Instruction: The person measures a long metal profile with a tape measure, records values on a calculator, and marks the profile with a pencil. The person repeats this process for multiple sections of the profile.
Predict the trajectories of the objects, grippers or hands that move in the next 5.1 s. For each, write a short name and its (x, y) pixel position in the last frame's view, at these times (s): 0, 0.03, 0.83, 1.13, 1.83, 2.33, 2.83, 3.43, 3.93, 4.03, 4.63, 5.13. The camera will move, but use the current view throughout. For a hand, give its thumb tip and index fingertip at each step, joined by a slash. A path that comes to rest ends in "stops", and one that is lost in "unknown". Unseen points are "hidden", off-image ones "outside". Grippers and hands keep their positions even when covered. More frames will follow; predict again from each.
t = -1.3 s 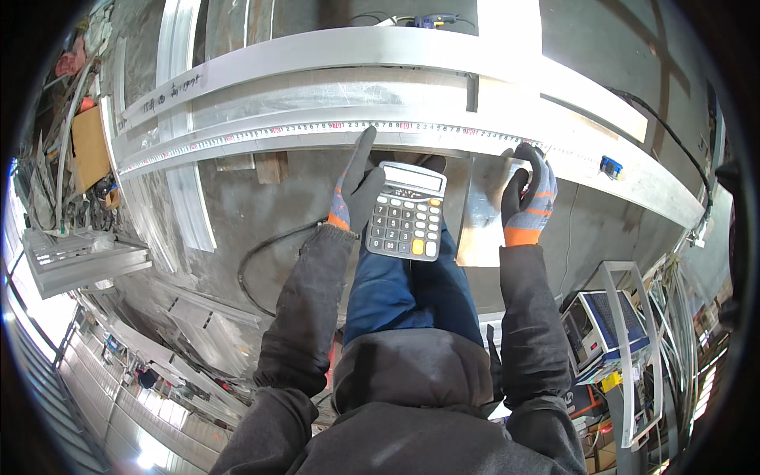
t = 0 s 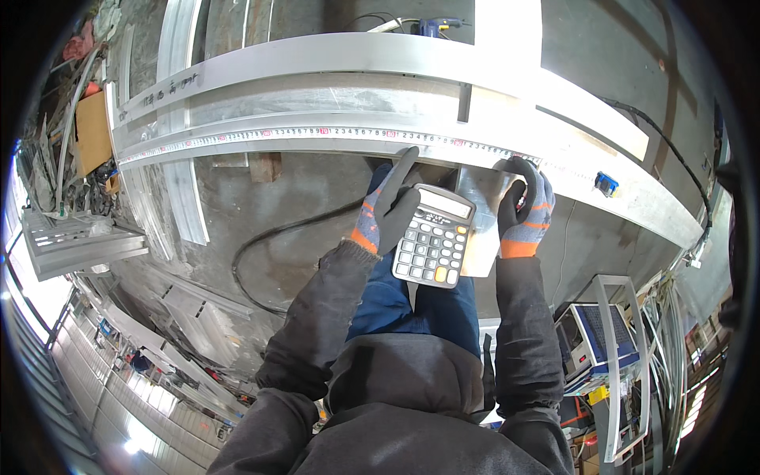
grey desktop calculator: (433, 236) (436, 235) (435, 238) (434, 238) (435, 238) (441, 232) (439, 230) (437, 230) (437, 230) (439, 230) (452, 231) (464, 234)
wooden pencil with red eraser: (524, 192) (525, 193) (463, 175) (460, 173) (459, 172) (506, 220) (484, 268) (496, 253) (495, 253) (494, 252) (509, 254) (511, 182)
left hand: (410, 196)/(409, 153) (414, 195)/(412, 152) (412, 194)/(425, 147) (416, 195)/(427, 147) (412, 195)/(425, 147) (423, 189)/(422, 145) (419, 187)/(414, 144) (416, 186)/(412, 142) (415, 187)/(413, 142) (416, 186)/(414, 143) (435, 190)/(435, 146) (449, 190)/(458, 149)
right hand: (518, 185)/(516, 161) (518, 185)/(517, 162) (452, 168)/(455, 157) (452, 167)/(454, 156) (451, 166)/(453, 158) (498, 205)/(492, 195) (472, 260)/(468, 254) (488, 252)/(491, 234) (491, 251)/(491, 233) (491, 251)/(492, 233) (502, 243)/(504, 229) (506, 178)/(509, 167)

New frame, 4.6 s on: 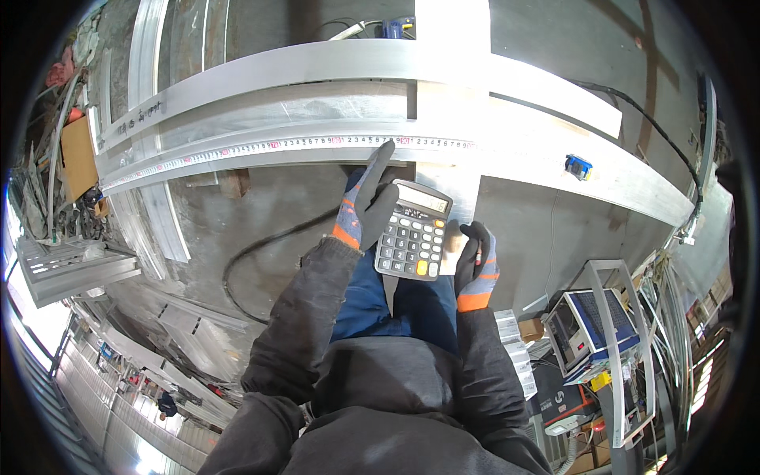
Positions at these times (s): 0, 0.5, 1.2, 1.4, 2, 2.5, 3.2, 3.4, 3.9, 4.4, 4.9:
grey desktop calculator: (413, 230) (427, 233) (425, 234) (427, 234) (426, 234) (428, 231) (424, 229) (423, 227) (422, 222) (434, 228) (464, 230)
wooden pencil with red eraser: (480, 249) (469, 175) (460, 172) (465, 173) (483, 201) (471, 270) (475, 264) (527, 259) (650, 394) (544, 291) (529, 191)
left hand: (393, 191)/(389, 147) (408, 189)/(414, 147) (408, 190)/(415, 147) (409, 190)/(414, 146) (410, 190)/(412, 147) (408, 189)/(406, 144) (403, 185)/(398, 140) (403, 184)/(394, 141) (400, 182)/(388, 140) (412, 188)/(407, 145) (444, 191)/(448, 148)
right hand: (472, 238)/(472, 224) (463, 172)/(465, 160) (454, 170)/(454, 157) (456, 169)/(455, 158) (465, 196)/(471, 185) (454, 268)/(459, 254) (467, 254)/(469, 240) (516, 263)/(523, 237) (620, 415)/(590, 389) (541, 289)/(543, 263) (522, 184)/(521, 175)

